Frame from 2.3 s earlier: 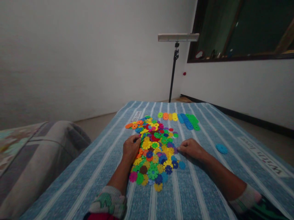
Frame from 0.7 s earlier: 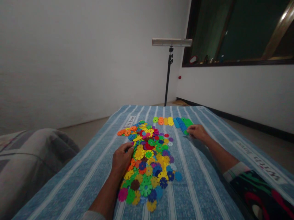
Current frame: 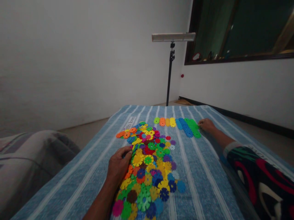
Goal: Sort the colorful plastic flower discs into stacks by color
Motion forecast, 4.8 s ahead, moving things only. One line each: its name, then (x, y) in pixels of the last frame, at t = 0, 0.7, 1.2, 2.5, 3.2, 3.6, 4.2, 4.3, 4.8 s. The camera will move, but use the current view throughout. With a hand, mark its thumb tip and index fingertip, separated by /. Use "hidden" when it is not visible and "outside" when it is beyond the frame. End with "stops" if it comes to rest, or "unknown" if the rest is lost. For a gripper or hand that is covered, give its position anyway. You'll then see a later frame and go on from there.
green flower disc: (198, 126) (192, 132) hidden hidden hidden hidden hidden hidden hidden
right hand: (198, 126)/(198, 127) (190, 128)/(188, 128) (167, 145)/(167, 146) (170, 125)/(168, 125) (156, 149)/(155, 152) (150, 161)/(157, 164) (149, 165)/(155, 163) (150, 164)/(154, 161) (149, 161)/(155, 162)

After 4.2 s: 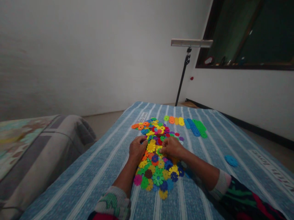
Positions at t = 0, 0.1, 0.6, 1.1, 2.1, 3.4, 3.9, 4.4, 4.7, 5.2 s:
yellow flower disc: (159, 150) (160, 149) (159, 148) (180, 125) (182, 124) (182, 124) (182, 124) (182, 124) (182, 124) hidden
yellow flower disc: (151, 147) (151, 147) (151, 147) (151, 147) (151, 147) (151, 147) (152, 147) (156, 144) (164, 144) (184, 125)
right hand: (160, 152)/(165, 151) (161, 152)/(165, 150) (160, 149)/(166, 150) (182, 125)/(182, 128) (185, 124)/(183, 126) (167, 156)/(166, 158) (151, 153)/(155, 149) (161, 146)/(162, 151) (168, 145)/(169, 148) (187, 123)/(187, 125)

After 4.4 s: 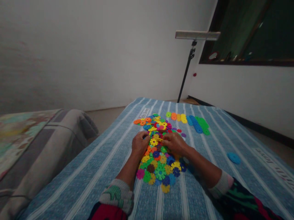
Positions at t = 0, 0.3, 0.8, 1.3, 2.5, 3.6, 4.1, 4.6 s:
yellow flower disc: (158, 139) (166, 140) (186, 121) (184, 121) (184, 121) hidden hidden hidden
yellow flower disc: hidden hidden hidden hidden (160, 139) (180, 119) hidden hidden
right hand: (163, 142)/(164, 146) (170, 140)/(171, 143) (189, 119)/(189, 122) (187, 119)/(186, 121) (162, 138)/(162, 141) (182, 120)/(180, 121) (177, 124)/(176, 126) (182, 157)/(180, 163)

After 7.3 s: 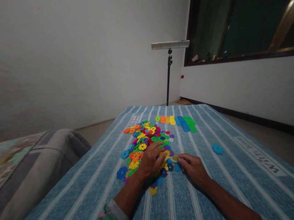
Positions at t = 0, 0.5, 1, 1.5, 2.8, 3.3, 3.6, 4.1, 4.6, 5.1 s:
yellow flower disc: (175, 158) (171, 124) (169, 122) (171, 123) (171, 123) hidden hidden hidden hidden hidden
left hand: (164, 153)/(166, 152) (129, 145)/(130, 145) (134, 145)/(136, 145) (136, 145)/(139, 144) (137, 145)/(139, 145) (137, 146)/(139, 145) (137, 146)/(139, 145) (137, 146)/(139, 145) (138, 146)/(140, 145) (140, 146)/(141, 146)
right hand: (178, 159)/(175, 162) (172, 122)/(170, 124) (171, 124)/(169, 124) (166, 133)/(164, 136) unknown

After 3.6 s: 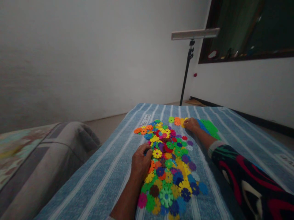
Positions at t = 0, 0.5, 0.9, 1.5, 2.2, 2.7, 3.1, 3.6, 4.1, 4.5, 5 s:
yellow flower disc: (184, 124) (191, 126) (191, 126) hidden hidden hidden hidden hidden hidden hidden hidden
yellow flower disc: (157, 154) (157, 154) (157, 154) (157, 154) (160, 152) (160, 153) (160, 153) (161, 153) (162, 152) (163, 153) (167, 154)
left hand: (151, 150)/(153, 148) (151, 149)/(153, 149) (152, 149)/(154, 149) (155, 150)/(155, 149) (159, 152)/(161, 150) (154, 150)/(157, 145) (150, 148)/(152, 144) (162, 157)/(162, 153) (163, 155)/(162, 156) (162, 152)/(162, 156) (163, 148)/(165, 151)
right hand: (185, 125)/(183, 125) (188, 133)/(185, 135) (196, 167)/(193, 171) (196, 168)/(191, 171) (197, 170)/(192, 173) (197, 170)/(192, 174) (198, 171)/(193, 174) (197, 170)/(193, 173) (197, 170)/(192, 174) (197, 170)/(192, 173) (196, 169)/(190, 170)

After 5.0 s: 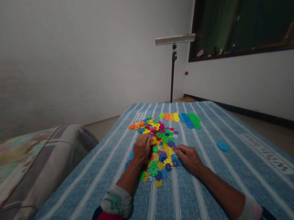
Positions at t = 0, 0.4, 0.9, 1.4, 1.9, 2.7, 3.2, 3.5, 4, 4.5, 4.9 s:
yellow flower disc: (153, 141) (170, 151) (178, 127) (177, 120) stops
left hand: (151, 137)/(152, 140) (168, 146)/(170, 151) (139, 137)/(141, 137) (133, 139)/(135, 139) (134, 140)/(136, 140) (139, 138)/(140, 137) (142, 137)/(143, 137) stops
right hand: (176, 150)/(173, 153) (171, 152)/(170, 154) (181, 127)/(180, 129) (180, 120)/(179, 121) (181, 121)/(180, 122) (172, 142)/(170, 146) (174, 152)/(171, 155) (176, 151)/(174, 152) (176, 157)/(174, 155) (179, 153)/(176, 150) (179, 152)/(176, 151)

